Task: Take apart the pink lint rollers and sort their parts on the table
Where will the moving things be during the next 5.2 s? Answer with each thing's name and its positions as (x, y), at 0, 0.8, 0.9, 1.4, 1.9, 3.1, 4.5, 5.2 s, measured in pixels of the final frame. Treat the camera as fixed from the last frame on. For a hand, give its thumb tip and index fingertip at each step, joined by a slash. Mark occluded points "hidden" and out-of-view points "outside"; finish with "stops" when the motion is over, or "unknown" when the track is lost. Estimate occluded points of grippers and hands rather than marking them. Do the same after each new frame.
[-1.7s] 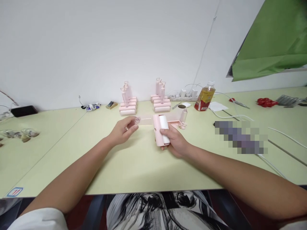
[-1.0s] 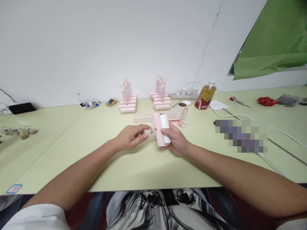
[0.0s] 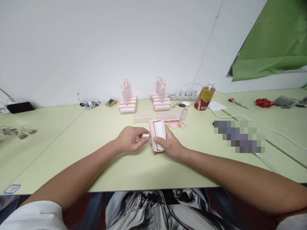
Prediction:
pink lint roller head with white roll: (158, 136) (167, 132) (167, 131) (169, 130) (172, 128) (175, 129) (172, 130) (169, 127)
clear pink roller handle: (144, 135) (147, 130) (147, 129) (149, 128) (151, 125) (152, 129) stops
pink heart-loop handle cap: hidden (128, 128) (129, 128) (137, 126) (138, 122) (137, 129) (137, 129) (150, 141)
left hand: (147, 139)/(149, 134) (132, 131)/(129, 126) (133, 132)/(132, 131) (140, 120)/(138, 122) (137, 117)/(138, 119) (143, 134)/(140, 134) (144, 134)/(137, 134) (149, 136)/(145, 137)
right hand: (153, 137)/(156, 129) (166, 131)/(158, 124) (166, 132)/(158, 124) (170, 130)/(160, 122) (173, 130)/(162, 119) (178, 131)/(163, 120) (174, 132)/(163, 122) (174, 114)/(157, 116)

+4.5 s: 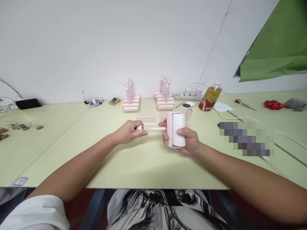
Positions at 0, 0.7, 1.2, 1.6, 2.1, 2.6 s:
pink lint roller head with white roll: (176, 130) (172, 127) (158, 112) (163, 108) (155, 115) (149, 122)
clear pink roller handle: (154, 128) (154, 130) (162, 134) (164, 130) (162, 136) (160, 140)
pink heart-loop handle cap: (140, 128) (153, 140) (164, 151) (166, 148) (167, 153) (170, 156)
translucent pink roller cover: (146, 118) (146, 118) (146, 118) (146, 118) (137, 115) (143, 111)
left hand: (147, 133)/(139, 134) (152, 135)/(148, 136) (161, 139)/(161, 145) (139, 121)/(139, 110) (138, 118)/(135, 116) (138, 117)/(138, 115)
right hand: (178, 132)/(167, 121) (178, 114)/(161, 116) (161, 130)/(158, 126) (165, 127)/(161, 124) (160, 132)/(156, 129) (157, 138)/(154, 135)

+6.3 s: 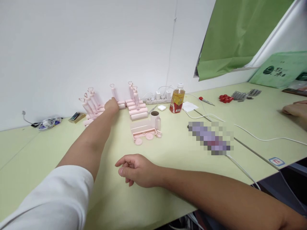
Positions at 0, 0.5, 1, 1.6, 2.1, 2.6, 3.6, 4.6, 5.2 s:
white lint paper roll: (154, 119) (154, 119) (155, 118) (116, 149) (121, 151) (129, 150) (130, 153) (128, 157) (127, 153)
round pink end cap: (139, 141) (139, 141) (139, 141) (139, 141) (139, 141) (142, 144) (137, 146) (136, 147) (132, 143)
right hand: (118, 172)/(115, 168) (128, 159)/(123, 156) (150, 111)/(159, 122) (132, 165)/(125, 158) (150, 143)/(145, 139) (144, 147)/(142, 147) (134, 143)/(131, 138) (136, 144)/(127, 137) (139, 146)/(136, 137)

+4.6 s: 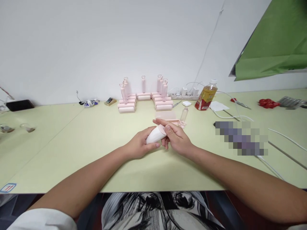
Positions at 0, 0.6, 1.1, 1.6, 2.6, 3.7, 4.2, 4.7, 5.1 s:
white lint paper roll: (156, 134) (154, 132) (147, 134) (147, 131) (148, 128) (149, 126) (146, 137) (142, 130) (144, 132)
round pink end cap: (163, 129) (159, 126) hidden hidden hidden (142, 137) (141, 151) (140, 143) (141, 145)
round pink end cap: hidden hidden hidden (165, 130) (160, 127) (157, 119) (152, 124) hidden hidden
left hand: (162, 145)/(167, 133) (159, 142)/(158, 127) (153, 131)/(145, 120) (143, 119)/(137, 123) (144, 123)/(144, 125) (151, 127)/(151, 130) (152, 133)/(150, 119) (148, 127)/(146, 118) (151, 129)/(148, 119)
right hand: (165, 125)/(155, 120) (167, 127)/(165, 120) (163, 134)/(162, 131) (166, 134)/(166, 134) (160, 129)/(161, 128) (166, 125)/(167, 115) (158, 136)/(153, 125) (178, 127)/(178, 127) (177, 130)/(178, 131)

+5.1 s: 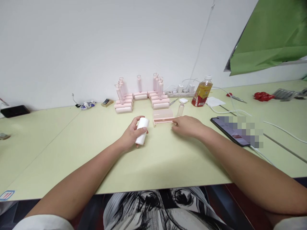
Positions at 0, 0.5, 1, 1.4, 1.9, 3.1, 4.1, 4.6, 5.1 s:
white lint paper roll: (141, 131) (133, 123) (140, 126) (142, 129) (145, 134) (149, 136) (149, 135) (149, 133) (139, 127)
round pink end cap: (139, 144) (131, 135) (138, 138) (138, 141) (140, 146) hidden hidden hidden hidden
pink roller frame: (164, 121) (156, 132) (150, 142) (148, 144) (151, 145) (157, 141) (156, 133) (156, 130) (145, 129)
left hand: (148, 128)/(145, 118) (134, 119)/(136, 111) (141, 123)/(140, 114) (145, 127)/(145, 116) (149, 133)/(150, 120) (154, 146)/(161, 132) (150, 141)/(159, 126) (149, 138)/(158, 124) (144, 126)/(140, 113)
right hand: (175, 127)/(176, 128) (169, 132)/(165, 129) (160, 144)/(159, 139) (159, 144)/(159, 139) (155, 134)/(159, 136) (155, 131)/(154, 137) (155, 134)/(157, 130) (153, 136)/(153, 128) (178, 113)/(180, 115)

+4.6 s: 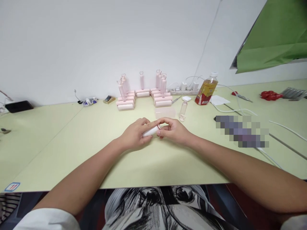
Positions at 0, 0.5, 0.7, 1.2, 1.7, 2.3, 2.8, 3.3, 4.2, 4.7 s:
white lint paper roll: (151, 131) (141, 124) (141, 125) (141, 125) (138, 124) (140, 125) (142, 127) (143, 127) (136, 121) (136, 123)
pink roller frame: (159, 128) (148, 126) (148, 127) (148, 127) (145, 125) (146, 126) (149, 128) (150, 129) (143, 122) (143, 123)
clear pink roller handle: (183, 109) (183, 109) (184, 110) (183, 110) (175, 109) (157, 128) (159, 129) (158, 129) (156, 120) (156, 122)
pink heart-loop handle cap: (182, 118) (182, 118) (182, 118) (182, 118) (182, 118) (182, 118) (182, 118) (182, 118) (171, 119) (170, 122)
left hand: (151, 136)/(161, 121) (146, 124)/(142, 110) (145, 122)/(143, 113) (149, 125)/(145, 114) (145, 122)/(143, 113) (146, 123)/(145, 114) (148, 125)/(146, 116) (152, 127)/(148, 117) (144, 121)/(140, 113) (146, 121)/(139, 113)
right hand: (155, 134)/(155, 126) (180, 111)/(183, 114) (183, 114)/(190, 117) (180, 111)/(182, 112) (172, 112)/(173, 111) (162, 132)/(154, 125) (164, 131)/(154, 126) (162, 133)/(155, 126) (168, 117)/(174, 117) (165, 116)/(162, 113)

